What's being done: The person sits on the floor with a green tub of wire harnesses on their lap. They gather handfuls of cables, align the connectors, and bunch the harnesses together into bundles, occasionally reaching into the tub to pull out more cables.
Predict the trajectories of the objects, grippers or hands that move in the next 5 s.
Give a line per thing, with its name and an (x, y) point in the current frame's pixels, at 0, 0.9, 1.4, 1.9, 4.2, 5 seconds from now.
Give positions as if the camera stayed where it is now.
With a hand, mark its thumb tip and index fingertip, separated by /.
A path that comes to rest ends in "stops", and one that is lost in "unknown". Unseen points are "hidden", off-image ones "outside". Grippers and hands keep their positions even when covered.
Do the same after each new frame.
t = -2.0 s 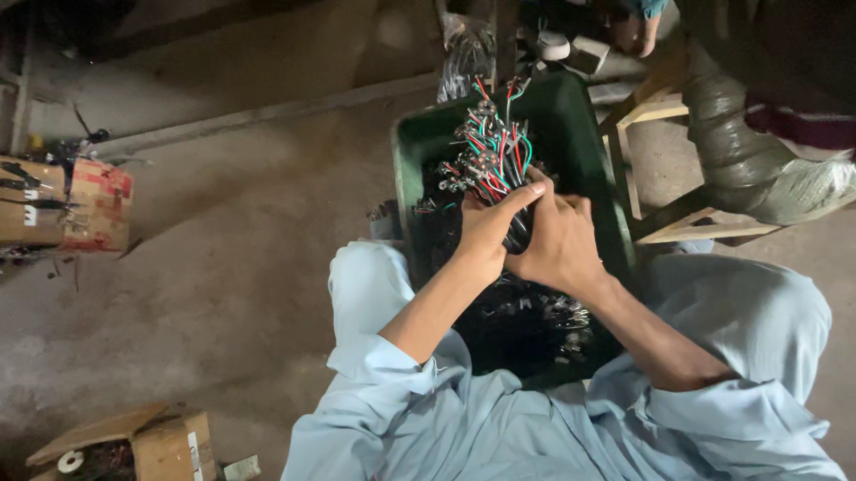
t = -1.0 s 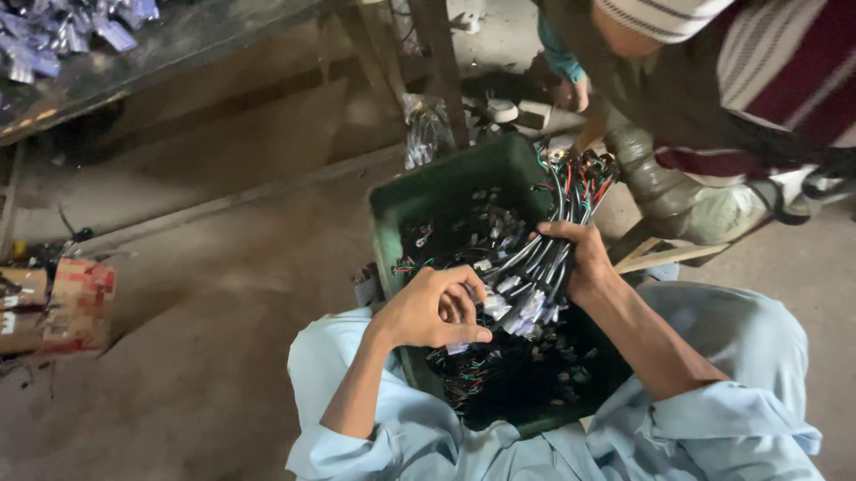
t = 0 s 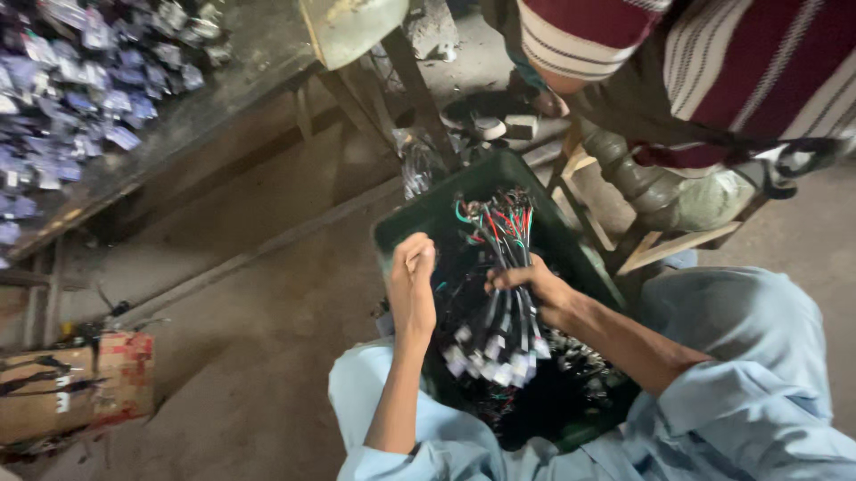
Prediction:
bundle of black wire harnesses: (506, 291) hidden hidden (463, 276) outside (13, 173)

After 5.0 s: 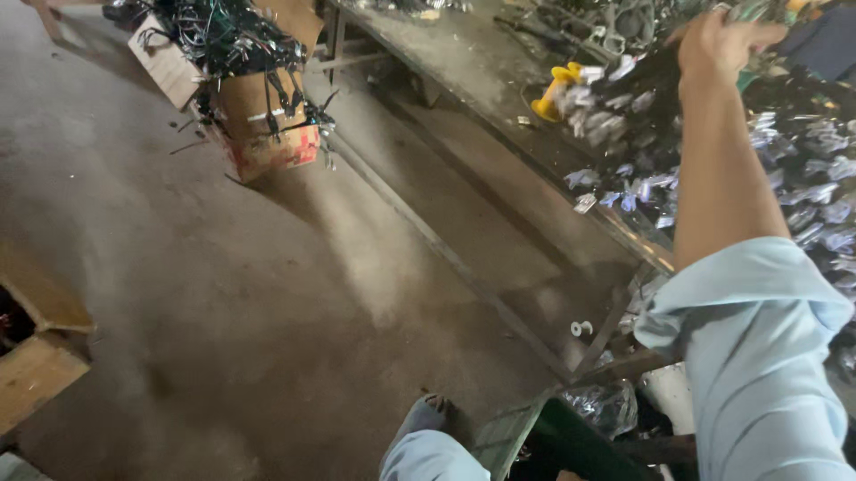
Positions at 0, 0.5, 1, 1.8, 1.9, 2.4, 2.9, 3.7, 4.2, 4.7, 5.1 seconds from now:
bundle of black wire harnesses: (649, 91) (618, 107) (626, 108) hidden hidden hidden hidden hidden hidden hidden hidden
right hand: outside (621, 40)/(677, 31) unknown

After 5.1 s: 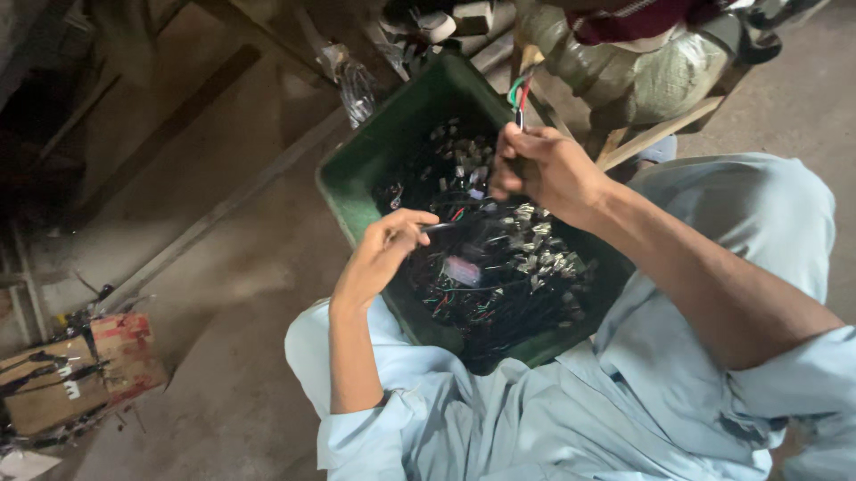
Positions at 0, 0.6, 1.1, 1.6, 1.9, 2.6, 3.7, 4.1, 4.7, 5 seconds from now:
black cable with red and green wires: (508, 167) (472, 243) (488, 189) (459, 239) (455, 225) hidden hidden hidden hidden hidden
left hand: (417, 227)/(435, 224) (433, 222)/(421, 211) (489, 238)/(482, 214) (381, 210)/(376, 194) (414, 229)/(405, 214) (410, 213)/(401, 198) (542, 317)/(511, 272) (549, 301)/(542, 252) (535, 295)/(520, 271) (546, 278)/(535, 264)
right hand: (502, 125)/(504, 156) (450, 220)/(456, 255) (457, 168)/(467, 186) (448, 244)/(450, 234) (449, 237)/(450, 227) (444, 246)/(439, 212) (519, 232)/(518, 196) (519, 227)/(512, 202) (527, 226)/(526, 201) (520, 224)/(517, 198)

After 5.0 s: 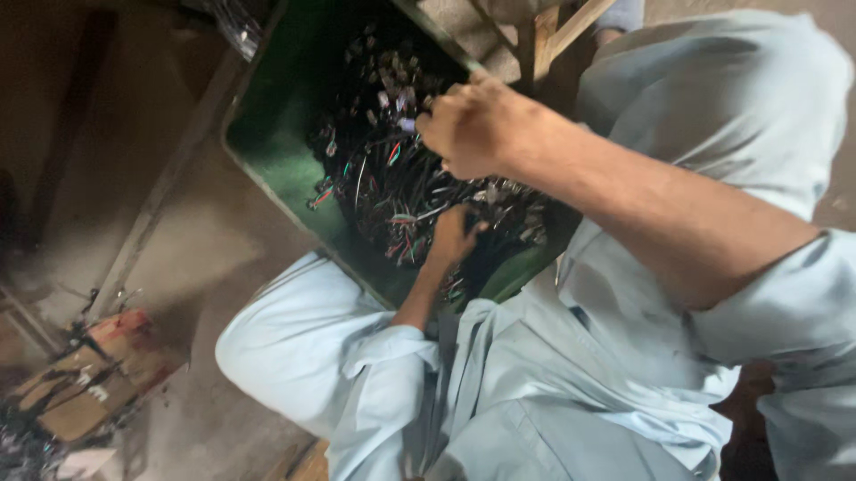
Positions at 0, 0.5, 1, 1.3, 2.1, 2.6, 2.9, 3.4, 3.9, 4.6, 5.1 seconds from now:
bundle of black wire harnesses: hidden hidden hidden hidden (474, 228) (469, 232) (472, 232) (460, 231) (352, 247) (349, 246) (354, 236)
left hand: (502, 211)/(488, 197) (513, 211)/(495, 192) (490, 267)/(479, 243) (501, 219)/(489, 209) (514, 239)/(486, 185) (512, 243)/(486, 200) (514, 235)/(491, 190) (488, 243)/(456, 184) (382, 235)/(360, 213) (356, 219)/(355, 206) (353, 213)/(341, 194)
right hand: (447, 164)/(437, 131) (451, 161)/(437, 133) (453, 162)/(442, 149) (456, 164)/(444, 150) (454, 178)/(438, 157) (439, 184)/(427, 155) (433, 189)/(421, 168) (409, 171)/(398, 148) (433, 199)/(436, 186) (332, 233)/(349, 245) (334, 286)/(318, 194)

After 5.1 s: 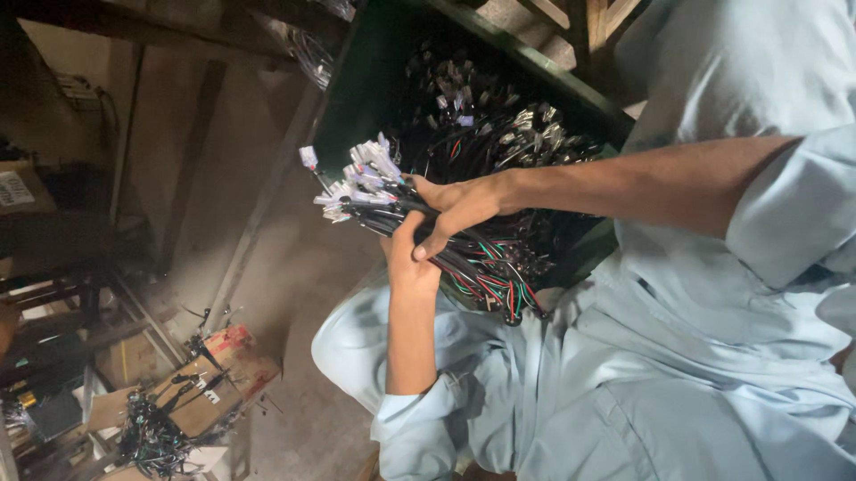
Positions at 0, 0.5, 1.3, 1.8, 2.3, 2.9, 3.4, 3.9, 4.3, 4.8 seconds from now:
bundle of black wire harnesses: (425, 224) (416, 214) (382, 162) (460, 194) (442, 179) (490, 177) (479, 178) (466, 179) (447, 176) (459, 187)
black cable with red and green wires: hidden hidden hidden hidden hidden hidden hidden (449, 138) (454, 62) (465, 59)
left hand: (423, 203)/(410, 187) (413, 196)/(411, 196) (401, 243)/(396, 162) (399, 131)/(460, 135) (411, 131)/(441, 107) (454, 144)/(498, 98) (446, 139)/(475, 126) (448, 154)/(446, 130) (410, 157)/(408, 109) (423, 166)/(439, 117)
right hand: (409, 267)/(388, 184) (406, 247)/(402, 159) (411, 220)/(385, 113) (456, 218)/(438, 214) (465, 176)/(413, 209) (383, 17)/(363, 30) (401, 60)/(388, 48) (442, 130)/(447, 121) (449, 61)/(450, 61) (453, 79)/(447, 79)

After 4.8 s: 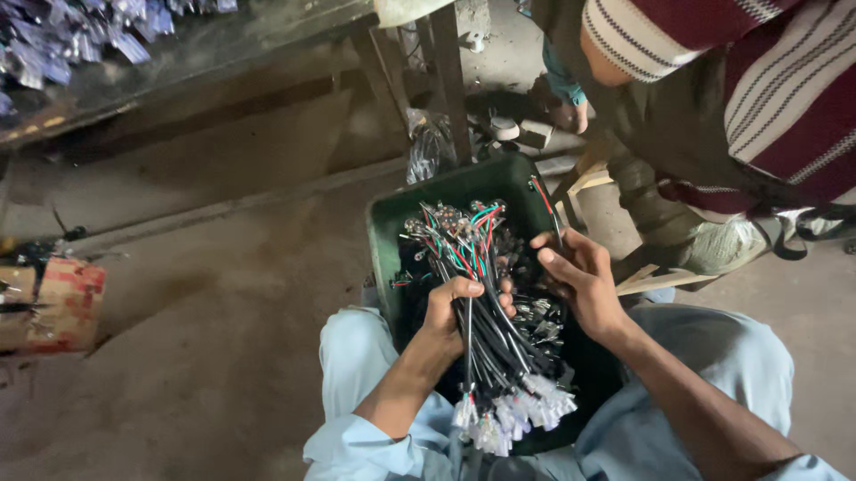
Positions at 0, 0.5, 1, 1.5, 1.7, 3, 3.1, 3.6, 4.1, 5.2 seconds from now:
bundle of black wire harnesses: (484, 321) (490, 326) (488, 328) (493, 330) (495, 334) (487, 338) (486, 334) (484, 325) (480, 330) (481, 338)
black cable with red and green wires: (562, 247) (544, 264) (546, 260) (558, 254) (585, 236) (524, 268) (530, 261) (541, 261) (546, 263) (539, 272)
left hand: (473, 286)/(504, 262) (480, 285)/(506, 285) (483, 286)/(518, 289) (491, 291)/(525, 295) (492, 294)/(527, 297) (476, 294)/(507, 294) (472, 290)/(509, 289) (465, 279)/(498, 280) (484, 299)/(501, 297) (491, 312)/(499, 307)
right hand: (546, 252)/(537, 247) (521, 268)/(515, 269) (523, 269)/(518, 271) (536, 257)/(540, 271) (566, 223)/(576, 244) (504, 266)/(501, 275) (512, 263)/(508, 269) (526, 259)/(518, 266) (536, 259)/(530, 271) (505, 285)/(506, 286)

